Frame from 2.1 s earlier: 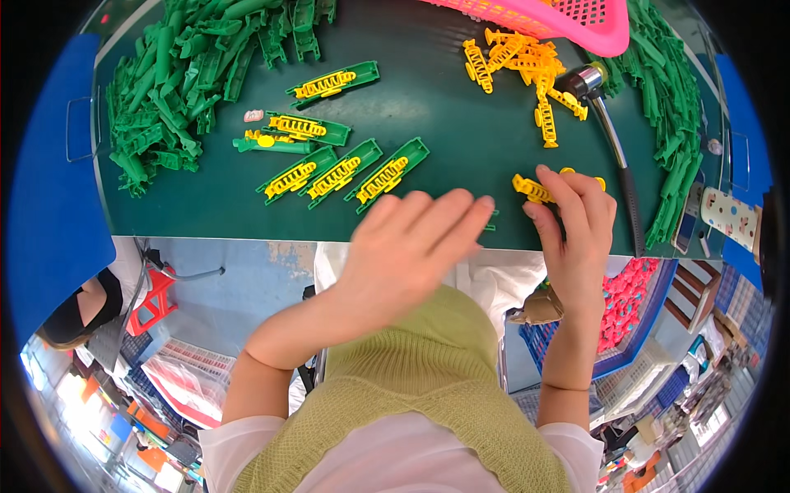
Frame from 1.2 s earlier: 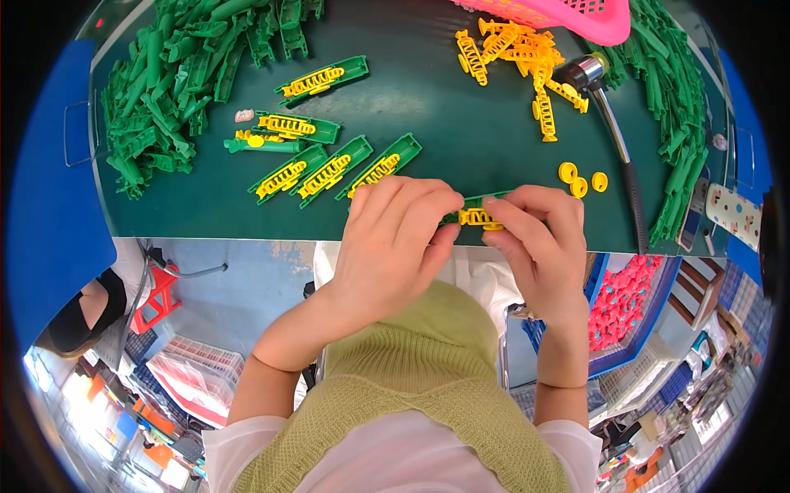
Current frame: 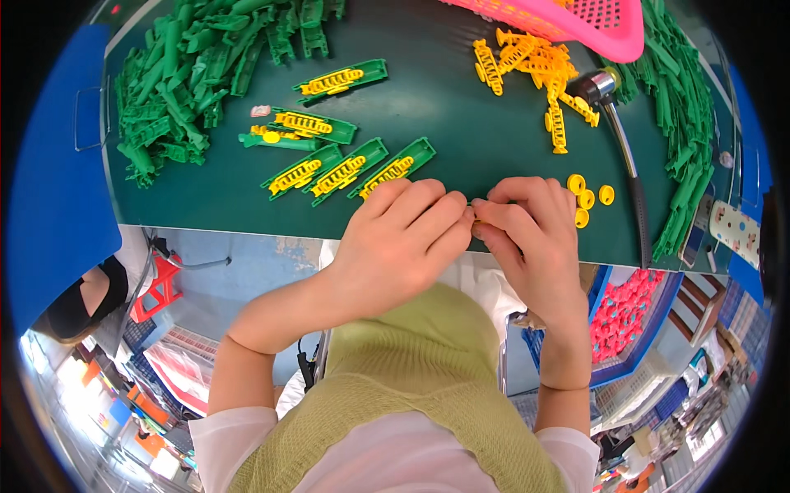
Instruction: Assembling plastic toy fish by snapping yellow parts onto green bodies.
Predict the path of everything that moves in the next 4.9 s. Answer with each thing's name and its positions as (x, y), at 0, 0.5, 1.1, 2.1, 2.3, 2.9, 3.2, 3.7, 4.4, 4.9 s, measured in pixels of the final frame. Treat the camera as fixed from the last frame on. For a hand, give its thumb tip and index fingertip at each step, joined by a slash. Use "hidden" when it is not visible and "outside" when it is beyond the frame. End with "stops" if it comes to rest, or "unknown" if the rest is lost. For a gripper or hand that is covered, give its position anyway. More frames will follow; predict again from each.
green plastic fish body: (453, 188) (421, 160) stops
yellow ribbed plastic insert: (474, 218) (409, 166) stops
green plastic fish body: hidden hidden hidden (493, 195) (504, 188) (489, 231) (513, 230) (499, 229) (471, 228) hidden
yellow ribbed plastic insert: (488, 67) (488, 67) (493, 132) (533, 196) (530, 195) (548, 208) (541, 206) (523, 195) (480, 227) (488, 232)
left hand: (439, 242)/(459, 215) (309, 144)/(297, 116) (338, 26)/(320, 12) (464, 274)/(507, 250) (459, 264)/(505, 236) (467, 197)/(506, 176) (450, 233)/(472, 208) (451, 246)/(472, 215) (462, 241)/(476, 205) (460, 242)/(474, 222)
right hand: (475, 232)/(477, 212) (496, 121)/(497, 88) (494, 147)/(494, 120) (531, 212)/(538, 183) (527, 210)/(533, 177) (546, 227)/(561, 209) (546, 233)/(553, 231) (532, 217)/(537, 196) (498, 246)/(492, 225) (497, 245)/(495, 221)

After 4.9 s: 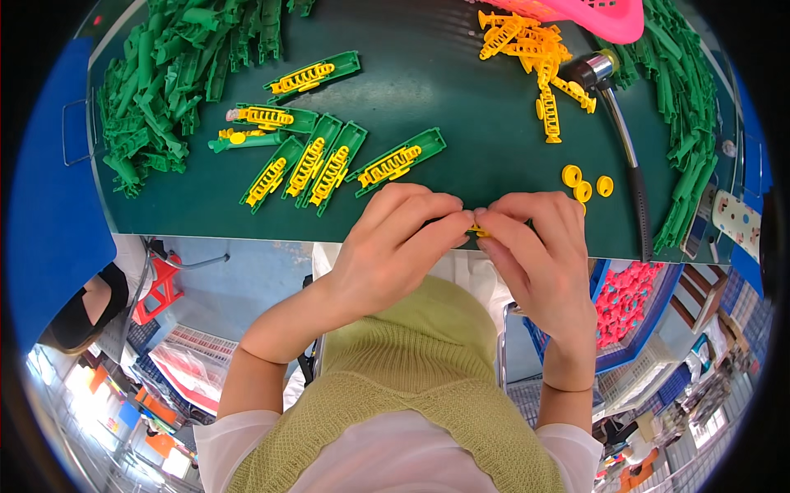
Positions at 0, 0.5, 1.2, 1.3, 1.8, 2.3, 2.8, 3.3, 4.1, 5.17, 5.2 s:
yellow ribbed plastic insert: (478, 229) (479, 227) (408, 131) stops
green plastic fish body: hidden hidden (269, 24) (269, 24) (350, 39) (483, 232) (465, 239) (463, 227) (423, 155) stops
yellow ribbed plastic insert: (549, 116) (549, 116) (545, 127) (537, 143) (529, 178) (528, 209) (468, 233) (470, 243) (416, 166) stops
yellow ribbed plastic insert: (575, 94) (575, 94) (575, 94) (575, 94) (575, 94) (575, 94) (575, 94) (575, 94) (575, 94) (564, 124) (563, 122)
left hand: (450, 239)/(463, 218) (447, 242)/(458, 225) (296, 90)/(275, 78) (275, 61)/(253, 54) (307, 114)/(292, 57) (442, 248)/(461, 209) (444, 249)/(455, 215) (437, 250)/(451, 232) (330, 145)/(312, 112) (319, 19)/(309, 2) (318, 20)/(307, 4)
right hand: (489, 241)/(486, 218) (481, 238)/(478, 218) (538, 137)/(551, 127) (532, 148)/(539, 126) (534, 191)/(536, 143) (537, 226)/(536, 196) (480, 250)/(479, 231) (476, 253)/(477, 233) (500, 233)/(502, 209) (566, 133)/(573, 107) (565, 133)/(572, 110)

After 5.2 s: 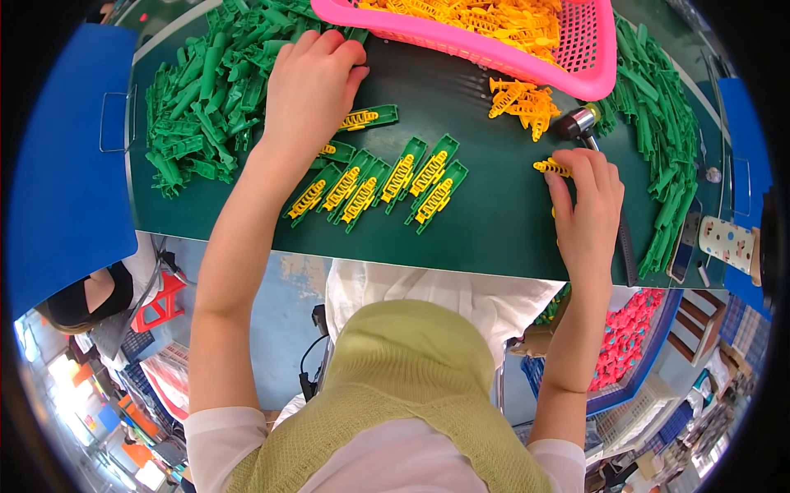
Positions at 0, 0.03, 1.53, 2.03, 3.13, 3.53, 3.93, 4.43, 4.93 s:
green plastic fish body: hidden hidden (485, 235) (474, 237) (468, 233) (450, 178) (389, 141) stops
yellow ribbed plastic insert: (553, 168) (552, 167) (490, 278) (505, 239) (477, 247) (438, 183) (381, 148) stops
left hand: (360, 71)/(353, 54) (359, 71)/(352, 56) (464, 288)/(482, 261) (442, 270)/(455, 228) (444, 263)/(461, 243) (410, 219)/(416, 198) (281, 113)/(268, 107) (221, 118)/(222, 105) (440, 277)/(465, 261)
right hand: (555, 175)/(561, 153) (554, 176)/(560, 155) (484, 299)/(498, 275) (501, 267)/(506, 235) (483, 256)/(482, 236) (521, 243)/(533, 217) (513, 248)/(510, 235) (527, 188)/(523, 166) (545, 139)/(540, 98)

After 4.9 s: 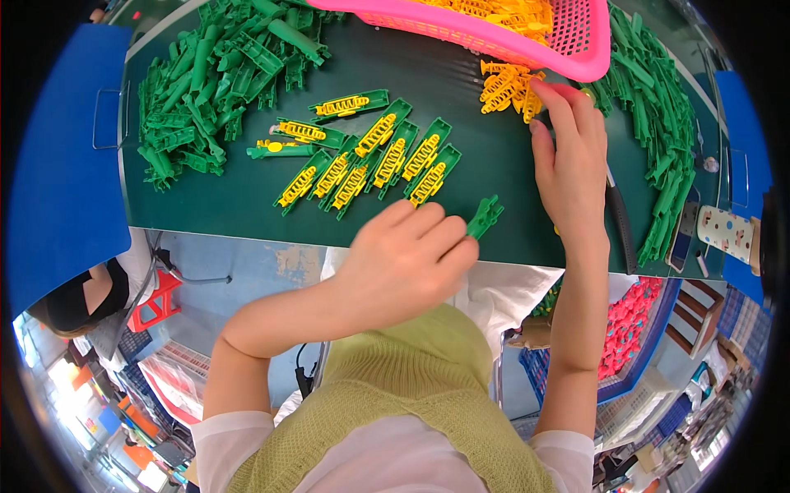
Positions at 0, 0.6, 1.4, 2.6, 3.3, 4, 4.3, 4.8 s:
green plastic fish body: (481, 221) (481, 220) (476, 244) (477, 229) (475, 229) (468, 197) (382, 157) (382, 157)
yellow ribbed plastic insert: hidden (525, 141) (550, 190) (477, 232) (485, 235) (455, 199) (374, 163) (374, 163)
yellow ribbed plastic insert: hidden (471, 141) (493, 120) stops
yellow ribbed plastic insert: hidden (510, 127) (534, 118) stops
left hand: (438, 265)/(462, 248) (447, 230)/(475, 207) (464, 215)/(498, 187) (442, 248)/(468, 211) (438, 253)/(462, 230) (403, 223)/(426, 199) (338, 196)/(337, 158) (257, 151)/(248, 132)
right hand: (542, 127)/(537, 85) (524, 167)/(530, 152) (556, 196)/(561, 184) (485, 253)/(491, 240) (485, 252)/(490, 234) (507, 251)/(526, 221) (538, 173)/(540, 157) (523, 125)/(521, 106)

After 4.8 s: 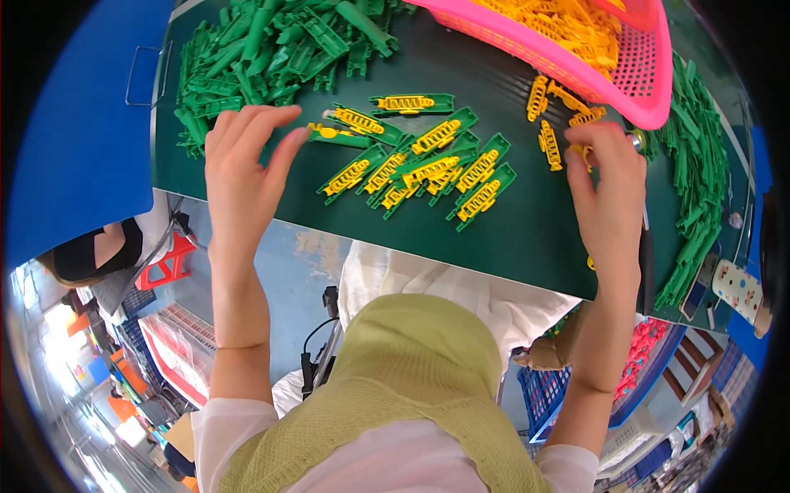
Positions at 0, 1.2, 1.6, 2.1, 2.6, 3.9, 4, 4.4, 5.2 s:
green plastic fish body: hidden (496, 223) (515, 224) (527, 239) (530, 271) (522, 254) (521, 254) (527, 257) (528, 262)
yellow ribbed plastic insert: (583, 153) (539, 237) (571, 237) (560, 247) (589, 251) (528, 249) (527, 249) (535, 255) (531, 256)
left hand: (301, 134)/(295, 113) (417, 163)/(464, 135) (477, 266)/(507, 254) (498, 276)/(512, 240) (493, 260)/(526, 243) (501, 258)/(520, 238) (502, 258)/(520, 237) (490, 261)/(512, 249) (493, 266)/(507, 254)
right hand: (574, 153)/(575, 134) (546, 257)/(550, 249) (559, 258)/(576, 249) (553, 266)/(569, 253) (572, 268)/(591, 256) (523, 269)/(533, 259) (522, 269)/(532, 260) (524, 268)/(537, 252) (523, 269)/(537, 253)

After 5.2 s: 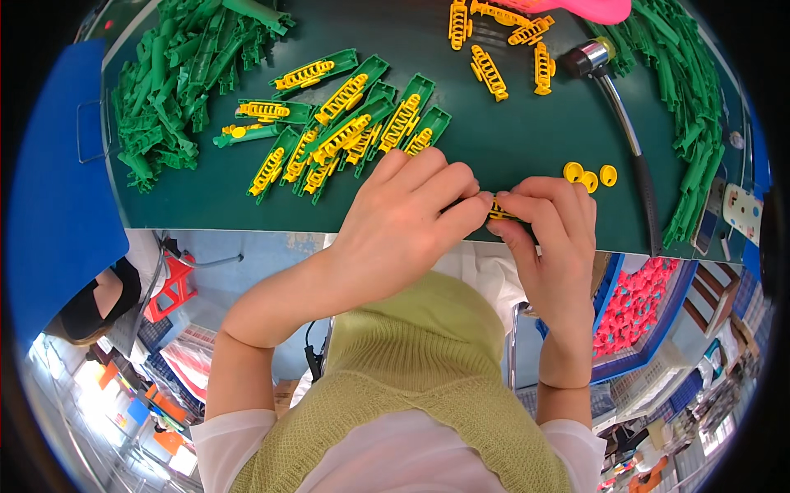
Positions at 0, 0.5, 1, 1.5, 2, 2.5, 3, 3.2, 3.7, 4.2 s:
green plastic fish body: (496, 216) (505, 213) (343, 107) stops
yellow ribbed plastic insert: (499, 208) (497, 212) (330, 116) stops
green plastic fish body: hidden hidden hidden hidden hidden (477, 221) (493, 202) (487, 201) (479, 195) (498, 203)
yellow ribbed plastic insert: (489, 73) (489, 73) (489, 73) (490, 88) (527, 159) (536, 166) (494, 209) (488, 208) (489, 214) (493, 203)
left hand: (457, 227)/(469, 211) (448, 229)/(473, 211) (289, 149)/(276, 118) (226, 66)/(221, 46) (252, 23)/outside (440, 247)/(470, 220) (461, 221)/(475, 183) (460, 218)/(474, 186) (442, 226)/(466, 201) (438, 223)/(458, 203)
right hand: (497, 224)/(506, 203) (502, 231)/(521, 200) (540, 174)/(542, 154) (494, 103)/(499, 86) (526, 169)/(532, 130) (550, 194)/(547, 160) (512, 229)/(505, 198) (506, 228)/(499, 198) (501, 226)/(499, 202) (511, 229)/(518, 194)

